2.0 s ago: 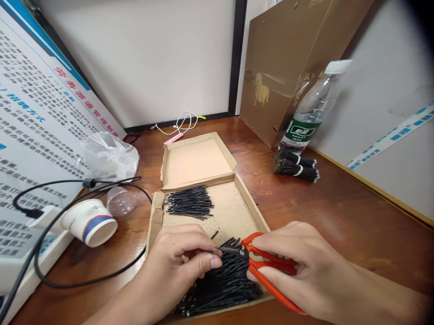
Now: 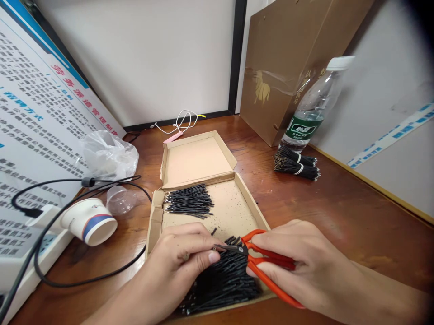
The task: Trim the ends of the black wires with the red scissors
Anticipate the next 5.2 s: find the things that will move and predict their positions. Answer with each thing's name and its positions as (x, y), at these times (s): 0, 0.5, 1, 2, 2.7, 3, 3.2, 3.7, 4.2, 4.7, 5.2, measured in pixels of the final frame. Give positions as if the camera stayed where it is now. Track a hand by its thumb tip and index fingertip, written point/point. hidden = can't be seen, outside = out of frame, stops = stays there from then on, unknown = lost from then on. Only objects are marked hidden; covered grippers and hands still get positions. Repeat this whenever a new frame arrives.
red-handled scissors: (257, 258) (258, 254) (258, 253) (258, 254) (258, 253) (258, 252) (260, 251) (258, 248) (259, 256) stops
short black wire: (194, 253) (191, 247) (187, 244) (190, 218) stops
left hand: (219, 251)/(233, 260) (215, 242)/(215, 267) (204, 232)/(217, 232) (195, 231)/(205, 234) (205, 250)/(208, 261) (203, 246)/(204, 257) (207, 239)/(209, 249) (208, 242)/(212, 245) (211, 240)/(213, 250) (212, 248)/(213, 256) (212, 248)/(212, 256)
right hand: (256, 255)/(271, 274) (256, 253)/(274, 269) (258, 254)/(275, 271) (259, 251)/(264, 265) (262, 252)/(271, 269) (260, 253)/(273, 269) (261, 252)/(265, 264) (256, 247)/(256, 254) (256, 258)/(272, 271) (255, 260)/(272, 271) (255, 255)/(277, 274)

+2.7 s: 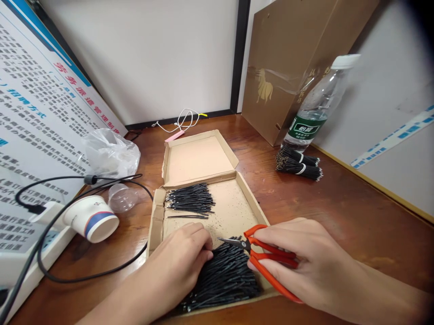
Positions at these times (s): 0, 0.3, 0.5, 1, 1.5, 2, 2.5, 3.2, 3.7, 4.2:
left hand: (206, 248)/(208, 259) (204, 244)/(205, 255) (208, 238)/(210, 247) (209, 241)/(213, 243) (212, 239)/(214, 248) (213, 246)/(214, 254) (213, 246)/(213, 254) (214, 244)/(218, 258) stops
right hand: (263, 251)/(272, 268) (262, 252)/(275, 268) (262, 251)/(267, 262) (257, 245)/(257, 252) (257, 256)/(273, 270) (256, 258)/(273, 270) (256, 254)/(278, 273) (258, 257)/(283, 275) (259, 259)/(282, 276) (257, 258)/(275, 273)

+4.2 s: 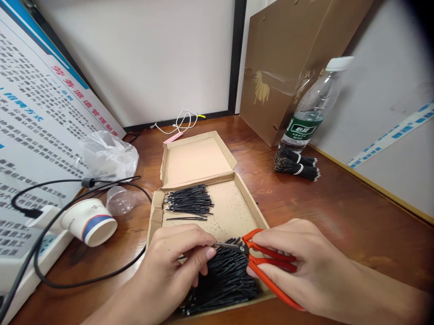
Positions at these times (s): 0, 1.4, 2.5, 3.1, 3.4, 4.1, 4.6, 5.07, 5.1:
short black wire: (193, 250) (193, 249) (194, 251) (194, 252) (194, 252) (193, 250) (187, 216) stops
left hand: (210, 247)/(217, 261) (211, 244)/(221, 254) (214, 248)/(215, 256) (215, 249)/(213, 257) (215, 248)/(213, 257) (213, 246)/(212, 254) (190, 218)/(196, 220) (194, 222)/(198, 231) (194, 223)/(198, 232)
right hand: (256, 260)/(274, 275) (255, 261)/(283, 273) (255, 264)/(278, 275) (255, 265)/(277, 276) (256, 260)/(274, 277) (255, 256)/(275, 273) (259, 250)/(257, 258) (257, 250)/(269, 268) (257, 249)/(269, 267)

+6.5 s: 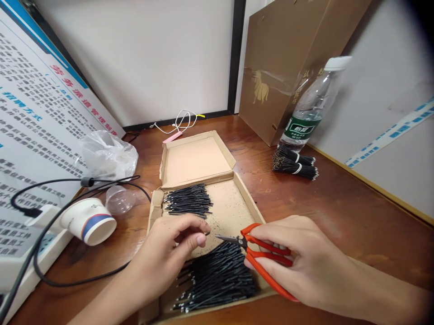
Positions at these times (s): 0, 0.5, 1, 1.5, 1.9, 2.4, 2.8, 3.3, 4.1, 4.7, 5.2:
left hand: (203, 232)/(208, 238) (209, 240)/(214, 253) (209, 239)/(213, 252) (213, 240)/(216, 252) (211, 242)/(217, 254) (212, 242)/(218, 254) (212, 240)/(217, 253) (212, 241)/(218, 255) (212, 240)/(217, 255) (212, 241)/(219, 256) (212, 242)/(216, 252)
right hand: (256, 253)/(257, 261) (254, 254)/(275, 268) (252, 251)/(269, 269) (255, 253)/(273, 269) (255, 257)/(276, 271) (254, 251)/(274, 271) (255, 256)/(272, 273) (253, 254)/(271, 272) (254, 250)/(273, 271) (255, 255)/(275, 275) (254, 258)/(271, 271)

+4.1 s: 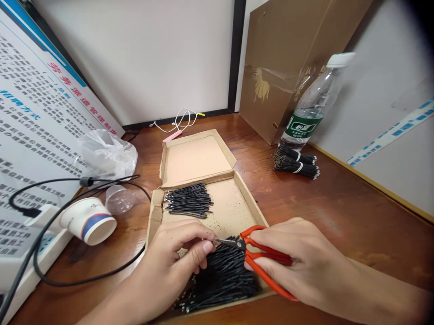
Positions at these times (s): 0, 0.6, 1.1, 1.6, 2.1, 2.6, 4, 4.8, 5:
right hand: (255, 250)/(274, 270) (256, 255)/(276, 275) (255, 258)/(271, 271) (256, 255)/(273, 272) (256, 261)/(269, 273) (253, 253)/(277, 272) (256, 262)/(275, 279) (256, 255)/(276, 275) (255, 255)/(276, 274)

